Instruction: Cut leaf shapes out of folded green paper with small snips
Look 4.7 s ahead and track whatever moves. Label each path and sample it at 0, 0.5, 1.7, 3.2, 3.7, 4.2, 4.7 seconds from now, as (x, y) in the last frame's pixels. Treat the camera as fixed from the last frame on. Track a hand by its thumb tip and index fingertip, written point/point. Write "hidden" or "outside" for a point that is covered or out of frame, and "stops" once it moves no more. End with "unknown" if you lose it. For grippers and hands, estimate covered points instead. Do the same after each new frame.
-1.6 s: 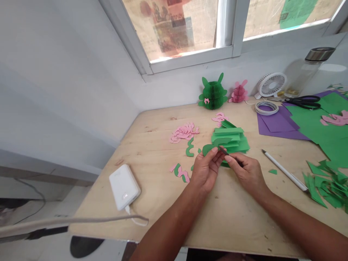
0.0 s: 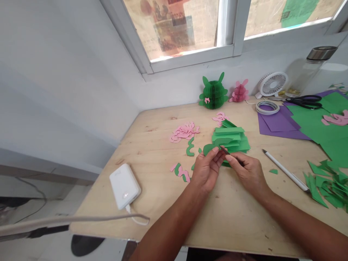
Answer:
small thread snips: (228, 154) (228, 153) (229, 152) (241, 147) (244, 146) (236, 149) (229, 159)
curved green paper cutout: (214, 146) (213, 146) (209, 146) (218, 152) (219, 150) (214, 147) (205, 144)
left hand: (221, 148)/(218, 150) (219, 148)/(217, 150) (216, 146)/(213, 149) (226, 152)/(222, 154) (226, 151)/(224, 155) (220, 148)/(217, 152) (211, 144)/(209, 146)
right hand: (226, 157)/(222, 160) (226, 157)/(223, 161) (229, 155)/(227, 161) (230, 151)/(234, 158) (232, 150)/(235, 156) (228, 152)/(231, 159) (228, 155)/(225, 168)

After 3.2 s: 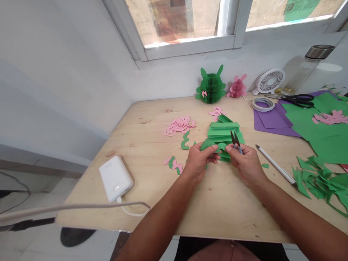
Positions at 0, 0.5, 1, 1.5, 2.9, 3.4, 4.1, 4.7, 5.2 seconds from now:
small thread snips: (236, 141) (239, 141) (231, 144) (224, 153) (219, 154) stops
curved green paper cutout: (213, 146) (214, 144) (209, 141) (201, 137) stops
left hand: (221, 146)/(217, 149) (221, 146)/(219, 149) (215, 142)/(212, 146) (206, 138)/(204, 140) (207, 138)/(206, 141) stops
right hand: (225, 146)/(228, 152) (227, 144)/(230, 150) (223, 147)/(226, 153) (223, 149)/(219, 162) (218, 148)/(216, 161) stops

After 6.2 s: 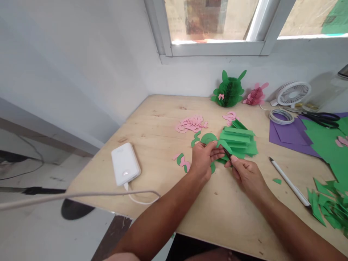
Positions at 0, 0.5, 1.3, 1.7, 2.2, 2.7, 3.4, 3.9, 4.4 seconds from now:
small thread snips: (229, 157) (230, 158) (230, 158) (230, 158) (229, 158) (230, 157) (229, 157) (231, 156) (241, 153)
right hand: (230, 155)/(227, 169) (230, 155)/(226, 167) (230, 155)/(226, 167) (231, 154)/(226, 168) (230, 155)/(227, 168) (230, 155)/(226, 168) (230, 155)/(226, 168) (233, 155)/(227, 168) (242, 152)/(235, 162)

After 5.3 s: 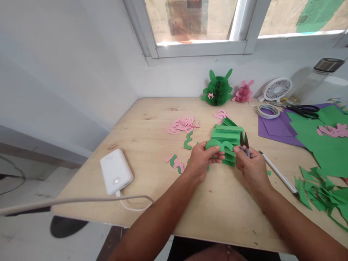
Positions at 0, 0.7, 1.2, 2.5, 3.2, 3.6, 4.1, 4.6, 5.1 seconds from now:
small thread snips: (245, 144) (233, 149) (227, 149) (226, 150) (226, 149) (226, 149) (226, 150) (230, 147) (249, 147)
curved green paper cutout: (219, 146) (211, 141) (212, 141) (215, 142) (215, 142) (215, 142) (215, 142) (215, 142) (225, 151)
left hand: (222, 146)/(218, 147) (218, 141)/(213, 143) (219, 143)/(215, 144) (221, 145)/(218, 145) (221, 145)/(217, 146) (222, 145)/(218, 146) (222, 145)/(219, 146) (221, 144)/(217, 146) (232, 153)/(227, 154)
right hand: (234, 146)/(235, 153) (234, 152)/(227, 158) (228, 151)/(223, 159) (228, 151)/(222, 160) (228, 150)/(223, 160) (228, 151)/(222, 160) (228, 151)/(222, 159) (232, 149)/(225, 157) (237, 147)/(240, 156)

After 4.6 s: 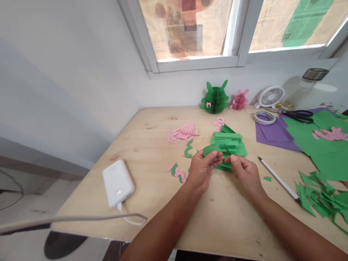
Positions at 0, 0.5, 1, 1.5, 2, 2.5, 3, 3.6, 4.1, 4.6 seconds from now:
small thread snips: (229, 154) (247, 153) (247, 150) (241, 154) (232, 157) (225, 160) stops
curved green paper cutout: (214, 149) (225, 158) (226, 157) (227, 158) (217, 148) (213, 147) stops
left hand: (220, 152)/(216, 154) (231, 160)/(227, 161) (226, 157)/(221, 160) (226, 158)/(222, 160) (215, 150)/(211, 152) (213, 150)/(208, 150) (215, 151)/(212, 152) stops
right hand: (231, 156)/(225, 164) (236, 154)/(239, 163) (237, 151)/(236, 157) (230, 156)/(233, 162) (233, 153)/(227, 163) (226, 158)/(221, 170) (226, 158)/(221, 170) (224, 159)/(220, 171) (224, 158)/(221, 170) (224, 158)/(225, 174)

